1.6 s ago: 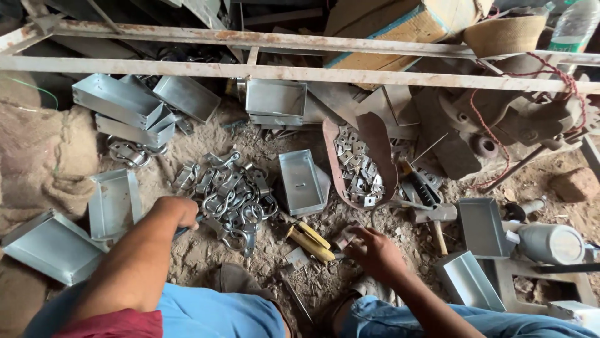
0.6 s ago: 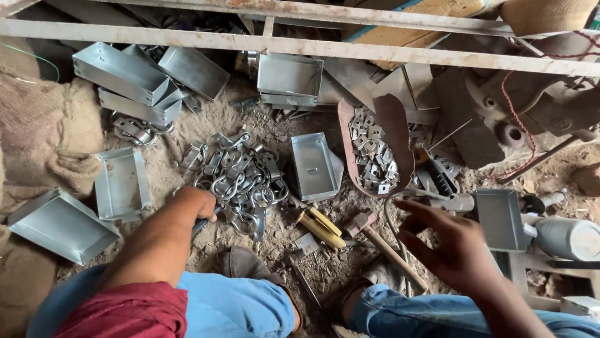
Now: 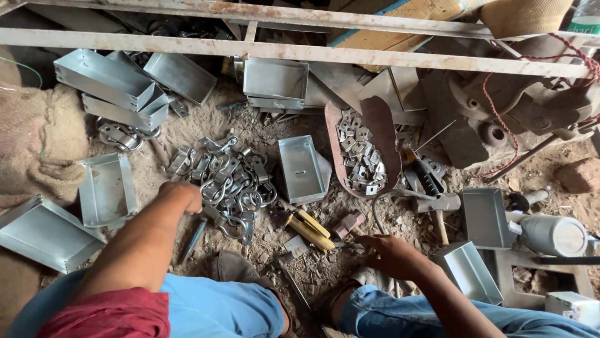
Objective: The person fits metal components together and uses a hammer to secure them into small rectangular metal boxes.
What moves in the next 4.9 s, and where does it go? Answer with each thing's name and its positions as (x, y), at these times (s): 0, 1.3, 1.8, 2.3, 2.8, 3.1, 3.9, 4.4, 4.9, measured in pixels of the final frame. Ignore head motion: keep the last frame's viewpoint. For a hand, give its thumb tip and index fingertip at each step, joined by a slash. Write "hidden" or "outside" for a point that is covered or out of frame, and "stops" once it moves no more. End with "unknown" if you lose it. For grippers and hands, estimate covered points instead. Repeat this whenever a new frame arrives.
slotted sheet-metal box: (300, 170) (323, 157) (323, 160) (307, 169) stops
left hand: (197, 206)/(189, 205) (313, 172)/(335, 165) (290, 157)/(324, 155) (299, 183)/(290, 187) (304, 184)/(294, 195) (307, 189)/(301, 199) (253, 217)/(254, 193) (246, 207)/(247, 184) (244, 205)/(245, 183)

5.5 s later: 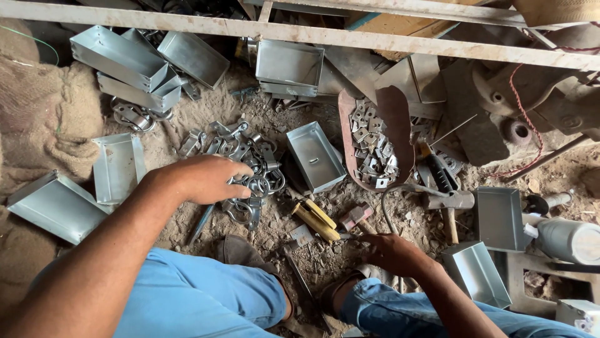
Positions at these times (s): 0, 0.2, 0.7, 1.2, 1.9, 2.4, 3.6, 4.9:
left hand: (248, 196)/(251, 173) (247, 196)/(249, 173) (246, 196)/(248, 173) (248, 193)/(249, 169) (240, 170)/(219, 181) (246, 163)/(238, 162) (234, 178)/(240, 162) (237, 192)/(244, 169)

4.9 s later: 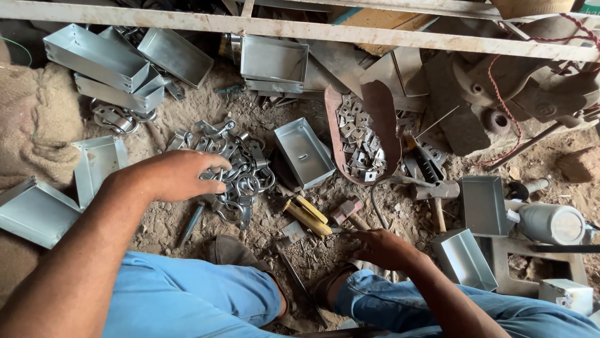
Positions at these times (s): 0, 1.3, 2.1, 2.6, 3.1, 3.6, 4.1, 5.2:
metal hasp latch: hidden hidden hidden hidden (256, 169) (251, 186) (292, 141) hidden
left hand: (225, 191)/(231, 167) (226, 192)/(231, 168) (227, 192)/(232, 167) (247, 184)/(250, 162) (258, 177)/(250, 164) (252, 191)/(248, 186) (297, 129)/(288, 132) (325, 126)/(315, 128)
right hand: (354, 255)/(348, 238) (353, 257)/(348, 237) (355, 257)/(349, 238) (352, 256)/(347, 238) (357, 248)/(354, 232) (351, 262)/(347, 260) (373, 242)/(358, 225) (374, 249)/(375, 241)

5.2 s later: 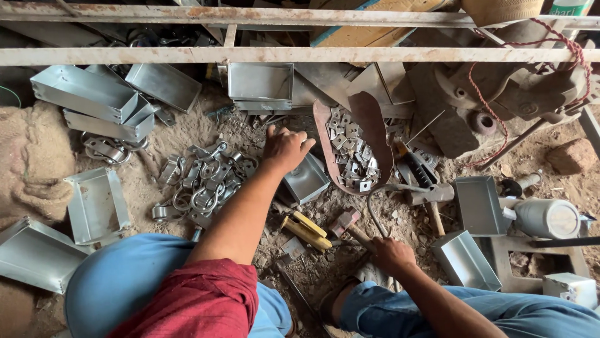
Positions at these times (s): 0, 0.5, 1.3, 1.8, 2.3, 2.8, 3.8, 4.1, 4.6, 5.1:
slotted sheet-metal box: (305, 175) (305, 175) (305, 175) (296, 167) (294, 176) (286, 199) (279, 170) (274, 160) (274, 172) (287, 188)
small ball-peen hammer: (294, 291) (294, 291) (294, 291) (293, 274) (305, 264) (371, 270) (361, 232) (358, 231) stops
red-headed hammer with wooden handle: (367, 242) (366, 242) (351, 224) stops
metal hasp latch: hidden (291, 155) (196, 159) (214, 181) stops
left hand: (313, 140)/(304, 142) (283, 130)/(279, 139) (203, 170)/(191, 174) (302, 201)/(305, 197) (249, 149)/(258, 160) (235, 168)/(252, 177) (256, 173)/(261, 191) (256, 171)/(261, 188) (245, 174)/(262, 184) (269, 175)/(262, 190)
right hand: (374, 256)/(375, 248) (373, 255)/(375, 247) (353, 255)/(351, 252) (296, 289)/(298, 287) (300, 270)/(302, 272) (360, 228)/(349, 228) (356, 216)/(345, 225) (353, 218)/(349, 228) (354, 218)/(343, 229) (354, 218)/(347, 233)

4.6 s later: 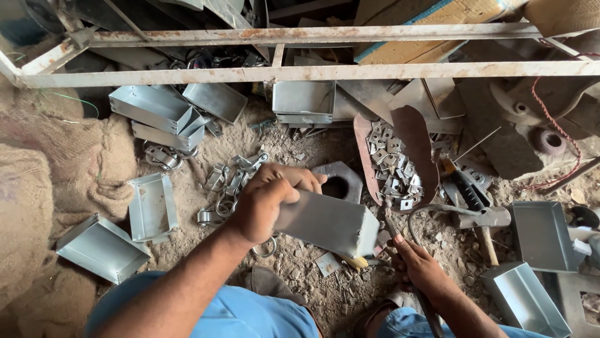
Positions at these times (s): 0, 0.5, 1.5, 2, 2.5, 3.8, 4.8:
slotted sheet-metal box: (326, 223) (330, 221) (335, 184) (338, 183) (337, 187) (351, 205) (342, 176)
small ball-peen hammer: (406, 255) (406, 251) (393, 193) (396, 178) (428, 208) (422, 219) (410, 223)
left hand: (291, 191)/(307, 202) (313, 191)/(306, 205) (338, 161)/(326, 175) (339, 160)/(326, 176) (346, 185)/(334, 185) (315, 174)/(329, 177) (339, 167)/(335, 172)
right hand: (400, 239)/(388, 249) (401, 239)/(392, 253) (398, 207)/(397, 220) (397, 190)/(398, 210) (434, 219)/(429, 241) (422, 225)/(418, 244) (412, 230)/(415, 250)

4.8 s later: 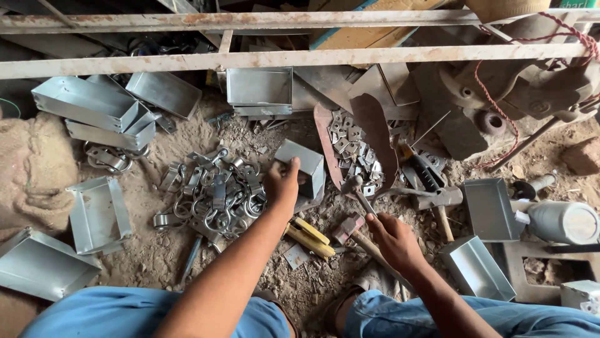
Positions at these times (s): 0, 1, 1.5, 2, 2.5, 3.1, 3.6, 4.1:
slotted sheet-metal box: (301, 168) (305, 175) (307, 175) (309, 176) (312, 180) (312, 178) (306, 179) (293, 168)
small ball-peen hammer: (368, 210) (349, 176) (357, 162) (352, 174) (348, 188) (364, 175) (378, 200) (382, 211)
left hand: (297, 159)/(294, 165) (304, 134)/(298, 142) (303, 135)/(298, 143) (304, 134)/(299, 145) (306, 134)/(304, 142) (305, 135)/(304, 143) (320, 139)/(312, 138) (286, 185)/(285, 139)
right hand: (371, 217)/(374, 236) (351, 182)/(357, 207) (355, 172)/(365, 186) (358, 186)/(361, 203) (354, 201)/(363, 210) (365, 188)/(366, 201) (376, 210)/(379, 220) (383, 219)/(385, 238)

